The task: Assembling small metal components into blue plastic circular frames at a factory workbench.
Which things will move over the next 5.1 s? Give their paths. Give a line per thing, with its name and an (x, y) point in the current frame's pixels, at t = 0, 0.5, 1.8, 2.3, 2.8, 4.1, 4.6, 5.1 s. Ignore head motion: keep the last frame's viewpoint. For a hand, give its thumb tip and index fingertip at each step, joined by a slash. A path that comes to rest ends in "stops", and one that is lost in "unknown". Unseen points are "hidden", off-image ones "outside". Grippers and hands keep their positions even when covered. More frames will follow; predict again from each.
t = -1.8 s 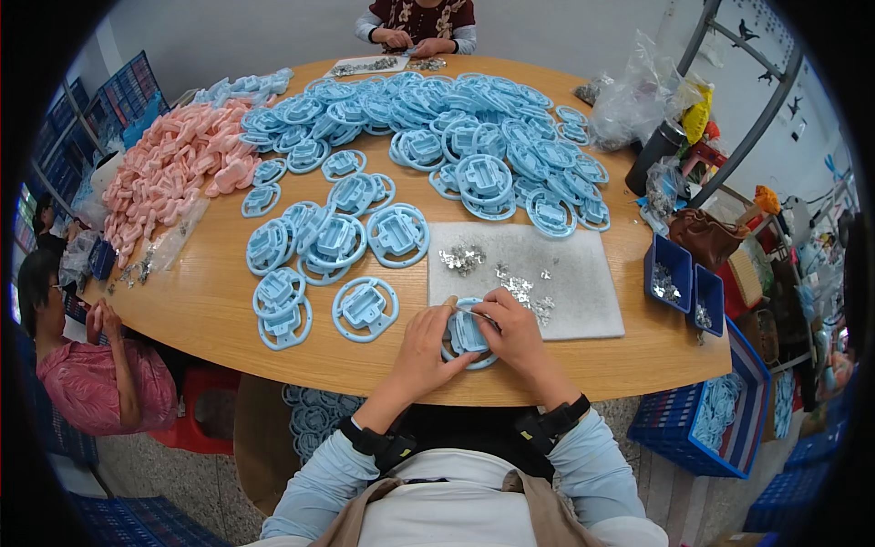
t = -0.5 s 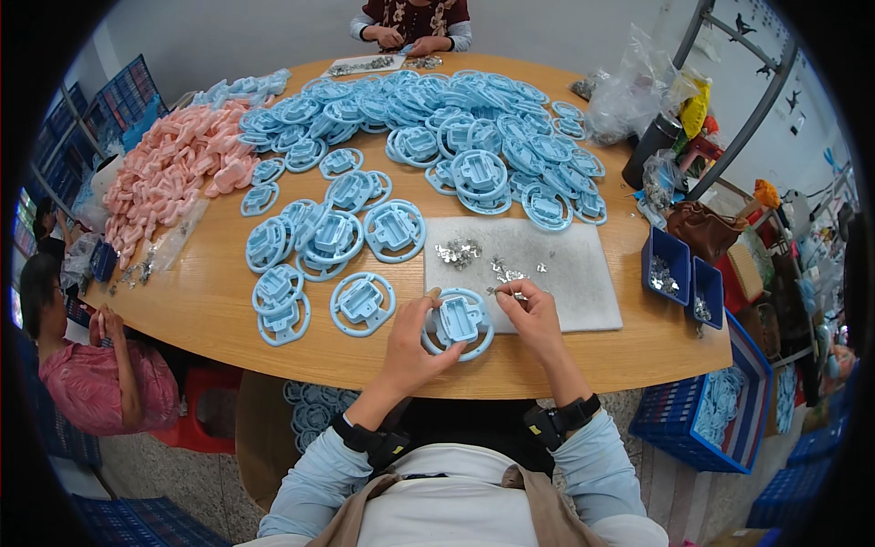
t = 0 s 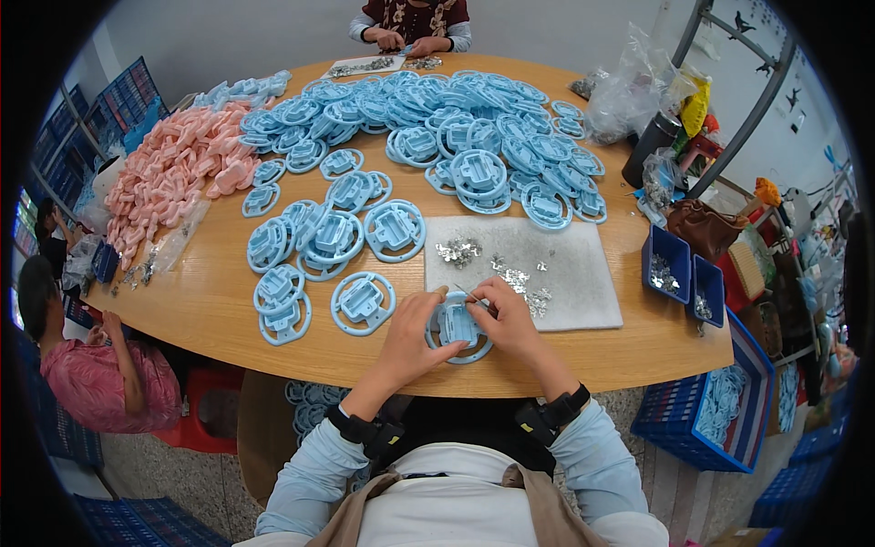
blue plastic circular frame: (459, 327) (459, 328) (461, 326) (462, 325) (466, 348) (422, 297) (462, 331) (462, 329)
thin metal pin tool: (472, 297) (459, 306) hidden hidden (491, 306) (553, 287) (525, 278) (532, 275)
left hand: (461, 344)/(444, 296) (461, 344)/(453, 309) (464, 345)/(459, 303) (462, 344)/(459, 304) (470, 374)/(471, 325) (401, 298)/(414, 296) (428, 353)/(428, 345) (446, 351)/(456, 300)
right hand: (471, 309)/(472, 302) (468, 312)/(467, 307) (476, 342)/(467, 314) (471, 342)/(466, 316) (483, 331)/(474, 308) (552, 290)/(550, 285) (524, 286)/(529, 284) (526, 280)/(530, 280)

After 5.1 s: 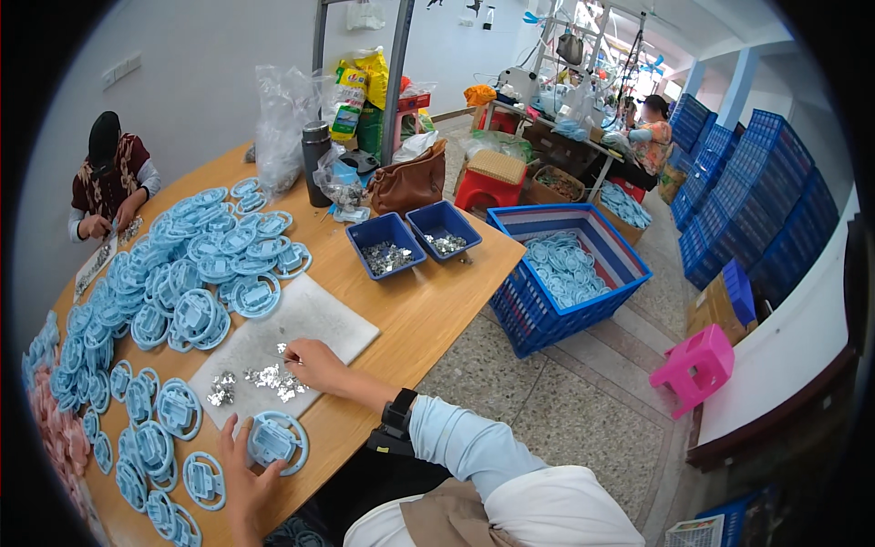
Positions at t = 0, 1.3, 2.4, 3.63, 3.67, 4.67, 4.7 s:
blue plastic circular frame: (275, 443) (257, 443) (263, 436) (265, 440) (266, 439) (272, 432) (273, 432)
thin metal pin tool: (288, 357) (277, 389) (277, 392) (245, 426) (246, 426) hidden hidden
left hand: (282, 466)/(251, 427) (279, 465)/(244, 430) (259, 457)/(224, 437) (267, 450)/(243, 434) (268, 450)/(244, 434) (284, 448)/(247, 421) (284, 448)/(247, 421)
right hand: (287, 365)/(291, 361) (271, 396)/(272, 391) (279, 404)/(281, 400) (256, 426)/(252, 421) (257, 426)/(253, 421) (287, 437)/(263, 422) (287, 438)/(263, 421)

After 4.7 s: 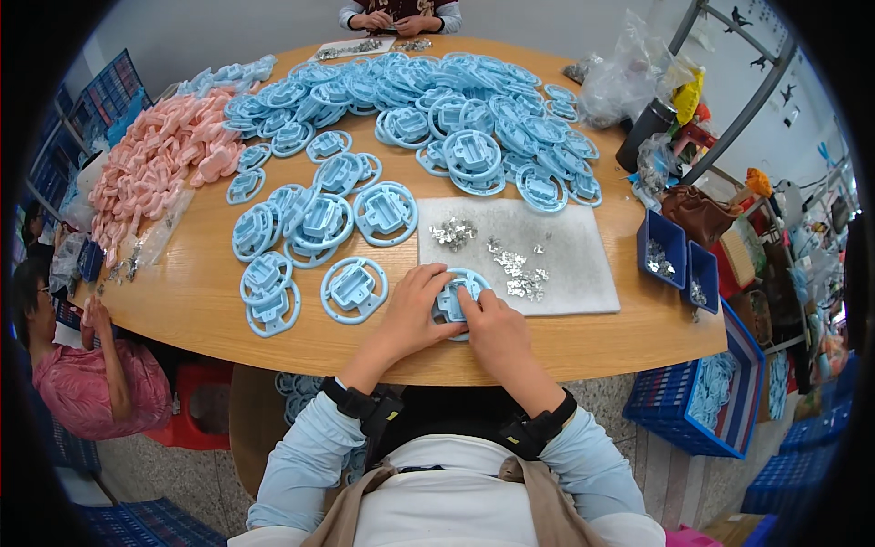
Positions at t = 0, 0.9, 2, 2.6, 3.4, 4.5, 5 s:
blue plastic circular frame: (461, 304) (463, 325) (454, 311) (453, 313) (456, 311) (449, 310) (461, 325)
thin metal pin tool: hidden (494, 294) (552, 235) (541, 239) (480, 286) hidden (489, 289)
left hand: (459, 325)/(450, 277) (444, 313)/(445, 321) (462, 333)/(448, 280) (461, 329)/(446, 282) (465, 300)/(464, 294) (457, 333)/(449, 285) (471, 353)/(459, 297)
right hand: (471, 320)/(465, 289) (484, 310)/(480, 296) (552, 240)/(550, 235) (548, 244)/(547, 239) (474, 293)/(476, 290) (460, 308)/(459, 296) (467, 313)/(465, 283)

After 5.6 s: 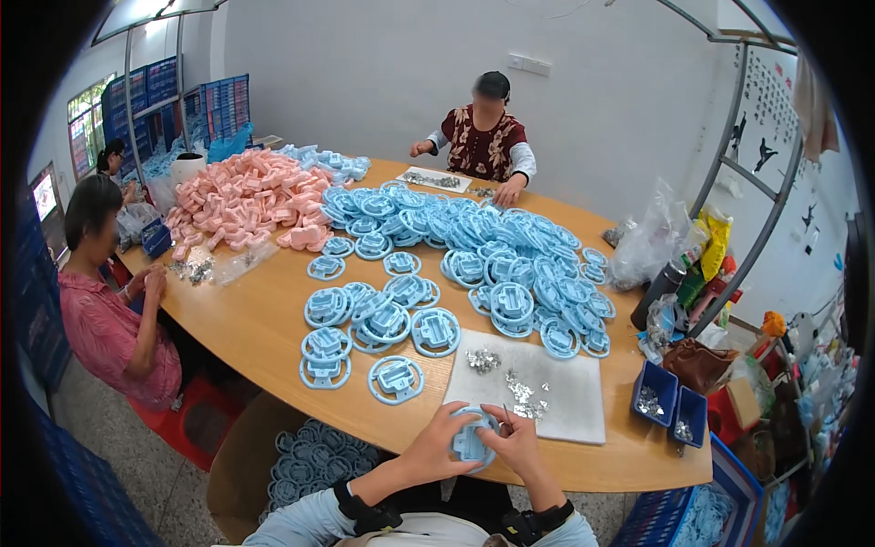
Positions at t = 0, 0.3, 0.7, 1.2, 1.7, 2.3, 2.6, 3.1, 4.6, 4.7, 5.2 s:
blue plastic circular frame: (470, 438) (443, 441) (393, 479) (301, 458) hidden hidden hidden hidden hidden hidden hidden
blue plastic circular frame: (395, 379) (395, 379) (395, 379) (395, 379) (391, 379) (398, 379) (402, 383) (448, 396) hidden hidden hidden
blue plastic circular frame: (325, 369) (325, 369) (325, 369) (325, 369) (325, 369) (325, 369) (325, 369) (325, 369) (324, 368) (323, 367) (422, 402)
left hand: (478, 460)/(476, 416) (437, 433)/(446, 431) (387, 464)/(392, 461) (281, 447)/(288, 443) (373, 393)/(374, 358) (403, 396)/(388, 360) (407, 400)/(393, 361) (446, 421)/(434, 374) (326, 376)/(300, 355) (331, 368)/(303, 349) (426, 418)/(402, 388)
right hand: (478, 431)/(481, 410) (454, 434)/(457, 408) (410, 462)/(410, 437) (467, 390)/(483, 348) (489, 414)/(481, 408) (488, 425)/(484, 422) stops

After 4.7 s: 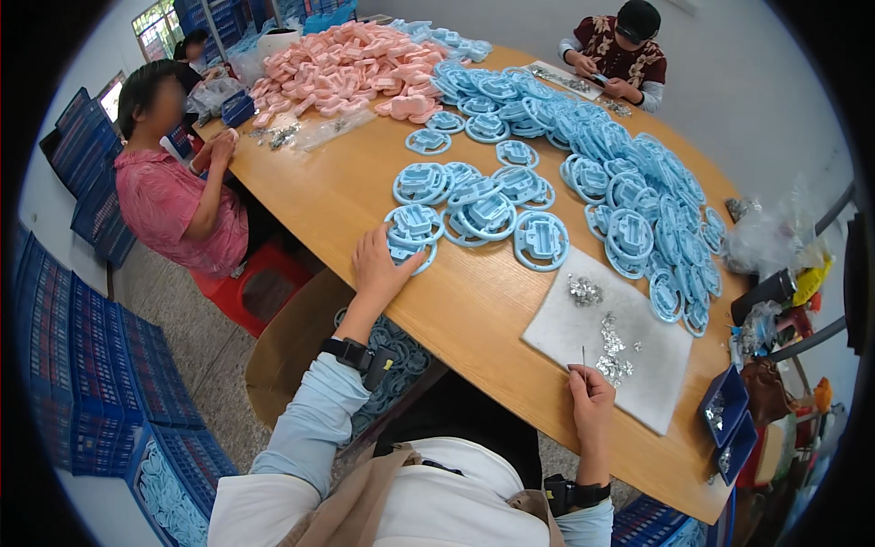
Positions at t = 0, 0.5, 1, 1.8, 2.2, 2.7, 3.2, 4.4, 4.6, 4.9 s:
blue plastic circular frame: (407, 252) (512, 324) (553, 356) stops
thin metal pin tool: (584, 361) (580, 362) (587, 334) (630, 344) (611, 338) (601, 381) (583, 357) (573, 326) (567, 332) (567, 332)
left hand: (416, 254)/(388, 227) (508, 342)/(493, 300) (531, 356)/(523, 317) (533, 369)/(562, 332) (548, 372)/(559, 326) (542, 374)/(560, 329) (545, 363)/(556, 324) stops
right hand: (574, 374)/(570, 369) (570, 373)/(567, 369) (570, 352)/(564, 336) (623, 344)/(625, 336) (604, 340)/(609, 334) (596, 383)/(599, 376) (579, 361)/(581, 354) (565, 343)/(567, 335) stops

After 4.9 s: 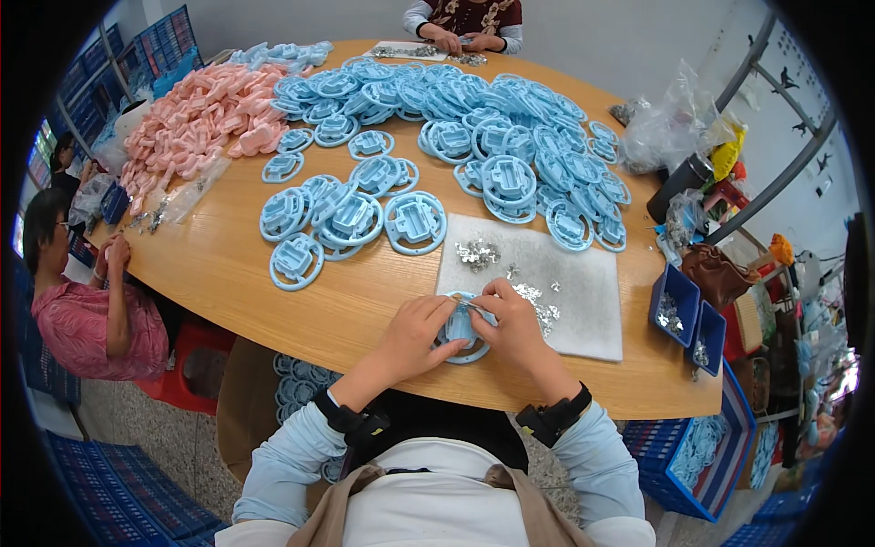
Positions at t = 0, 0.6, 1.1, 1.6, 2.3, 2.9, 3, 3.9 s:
blue plastic circular frame: (459, 328) (460, 328) (462, 325) (461, 326) (461, 328) (456, 345) (454, 360) (456, 329)
thin metal pin tool: (470, 304) (467, 295) hidden hidden (488, 301) (483, 300) (484, 298) (489, 283)
left hand: (463, 345)/(455, 302) (461, 348)/(460, 310) (465, 349)/(461, 299) (459, 346)/(457, 302) (465, 352)/(463, 305) (452, 334)/(458, 329) (450, 354)/(454, 348) (437, 363)/(437, 319)
right hand: (474, 314)/(474, 307) (472, 307)/(472, 312) (485, 344)/(475, 315) (474, 349)/(470, 317) (480, 320)/(487, 294) (471, 337)/(471, 309) (466, 354)/(465, 322) (495, 299)/(495, 296)

